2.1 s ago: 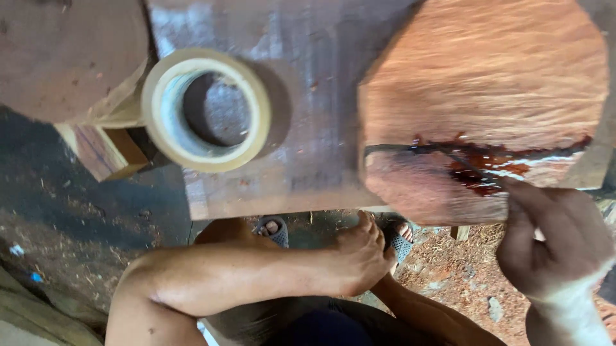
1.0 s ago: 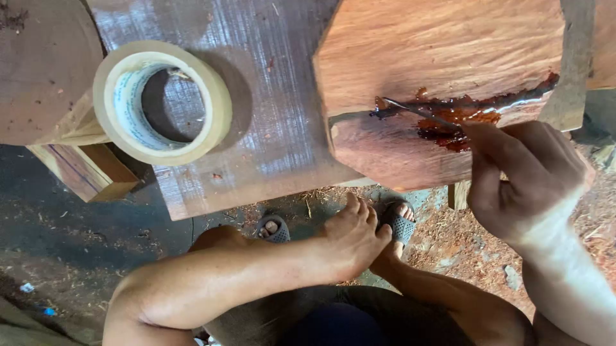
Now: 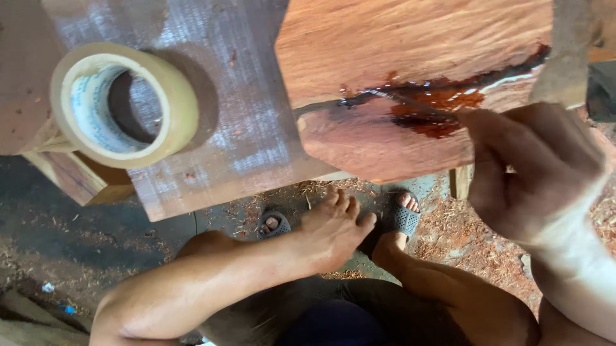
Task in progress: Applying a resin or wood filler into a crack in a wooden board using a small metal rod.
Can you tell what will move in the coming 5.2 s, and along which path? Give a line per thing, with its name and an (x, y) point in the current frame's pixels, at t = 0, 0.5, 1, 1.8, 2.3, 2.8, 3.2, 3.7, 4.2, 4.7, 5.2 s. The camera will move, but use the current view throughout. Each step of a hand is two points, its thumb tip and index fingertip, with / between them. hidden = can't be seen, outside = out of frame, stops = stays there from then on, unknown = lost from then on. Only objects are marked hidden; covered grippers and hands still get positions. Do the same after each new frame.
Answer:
thin metal rod: (422, 106) (528, 146) (455, 158) (486, 115) (462, 111) (484, 111) (474, 112) (495, 104) (499, 108) (528, 101) (512, 100)
left hand: (342, 235)/(371, 209) (340, 249)/(355, 206) (343, 246)/(356, 204) (343, 254)/(356, 210) (342, 254)/(356, 209) (342, 253)/(356, 209) stops
right hand: (486, 131)/(470, 124) (583, 167)/(584, 158) (508, 169)/(507, 172) (537, 131)/(534, 134) (509, 127)/(508, 127) (544, 118)/(539, 122) (536, 118)/(531, 124) (547, 114)/(542, 119) (558, 119)/(549, 124) (590, 117)/(589, 118) (571, 113)/(573, 115)

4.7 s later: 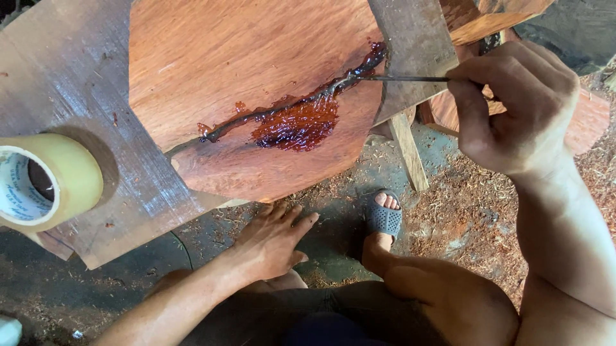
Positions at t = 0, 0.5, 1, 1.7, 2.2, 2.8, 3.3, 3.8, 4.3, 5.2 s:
thin metal rod: (406, 79) (391, 82) (403, 83) (396, 86) (413, 73) (449, 52) (421, 84) (377, 121) (412, 91) (396, 74)
cracked polygonal wooden board: (256, 74) (256, 74) (256, 74) (256, 74) (256, 74) (256, 74) (256, 74) (256, 74) (243, 91) (183, 134)
left hand: (305, 259)/(314, 213) (304, 258)/(313, 214) (304, 258)/(314, 212) (305, 258)/(314, 213) (304, 257)/(314, 212) (321, 241)/(323, 205) (294, 211)/(319, 204) (329, 237)/(341, 216) (296, 224)/(321, 215) (191, 235)/(215, 235)
right hand: (471, 78)/(468, 81) (451, 80)/(451, 83) (451, 78)/(448, 87) (457, 83)/(457, 85) (499, 65)/(484, 71) (516, 56)/(514, 55) (456, 80)/(460, 71) (426, 107)/(433, 107) (453, 93)/(455, 87) (457, 91)/(451, 84)

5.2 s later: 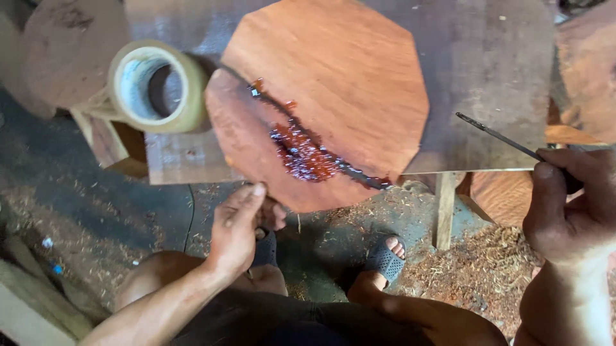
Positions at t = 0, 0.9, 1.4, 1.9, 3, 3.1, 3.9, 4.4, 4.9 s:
thin metal rod: (504, 139) (435, 8) (492, 62) (489, 68) (408, 167) (405, 168) (390, 151) (390, 145) (387, 131)
cracked polygonal wooden board: (317, 104) (323, 103) (354, 93) (343, 87) (343, 93) stops
left hand: (259, 189)/(273, 200) (286, 191)/(283, 207) (278, 185)/(265, 186) (283, 176)/(268, 177) (286, 258)/(289, 213) (286, 258)/(291, 211) (284, 260)/(295, 208) stops
right hand: (552, 174)/(550, 167) (452, 36)/(450, 38) (512, 97)/(496, 95) (514, 107)/(504, 99) (445, 153)/(447, 142) (440, 152)/(443, 143) (425, 133)/(426, 129) (431, 136)/(430, 127) (435, 122)/(433, 116)

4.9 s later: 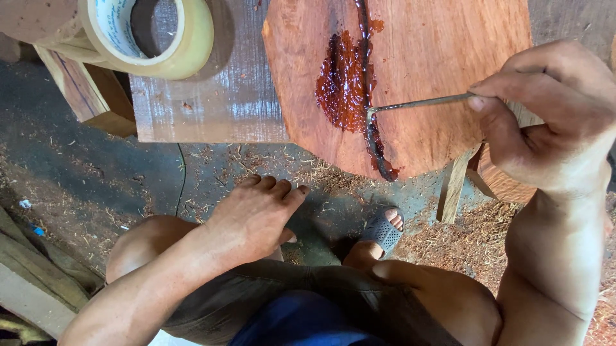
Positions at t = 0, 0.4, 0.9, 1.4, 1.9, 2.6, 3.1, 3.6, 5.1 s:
thin metal rod: (424, 103) (418, 102) (422, 106) (428, 120) (426, 128) (421, 140) (430, 163) (424, 162) (422, 144)
right hand: (482, 96)/(482, 88) (480, 94)/(481, 87) (482, 96)/(482, 92) (488, 110)/(486, 103) (482, 123)/(479, 112) (482, 139)/(477, 126) (487, 165)/(484, 159) (476, 168)/(478, 161) (481, 150)/(476, 145)

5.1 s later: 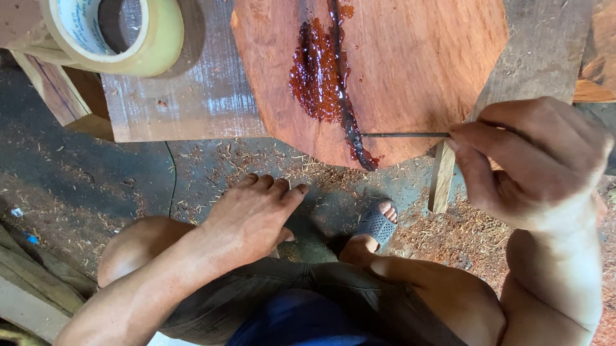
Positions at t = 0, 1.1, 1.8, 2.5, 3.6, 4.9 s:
thin metal rod: (407, 135) (413, 150) (427, 154) (401, 166) (395, 167) (415, 172)
right hand: (467, 138)/(461, 133) (468, 156)/(468, 149) (479, 154)/(486, 151) (443, 183)/(441, 175) (424, 199)/(424, 194) (462, 200)/(465, 192)

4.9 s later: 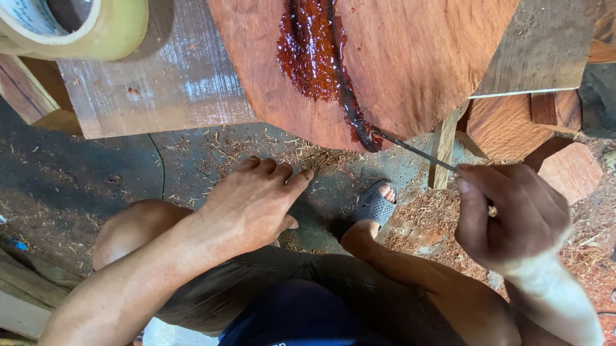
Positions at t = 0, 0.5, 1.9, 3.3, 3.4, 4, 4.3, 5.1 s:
thin metal rod: (416, 151) (407, 135) (411, 152) (406, 151) (409, 153) (417, 157) (432, 149) (432, 61)
left hand: (292, 229)/(308, 168) (290, 228)/(306, 169) (292, 229)/(310, 171) (293, 230)/(309, 170) (293, 230)/(309, 170) (295, 230)/(310, 170) (292, 229)/(308, 171) (285, 228)/(291, 178)
right hand: (468, 178)/(471, 170) (455, 148)/(458, 145) (456, 172)/(457, 164) (452, 174)/(449, 170) (451, 179)/(453, 176) (462, 172)/(467, 176) (484, 168)/(490, 163) (516, 45)/(503, 57)

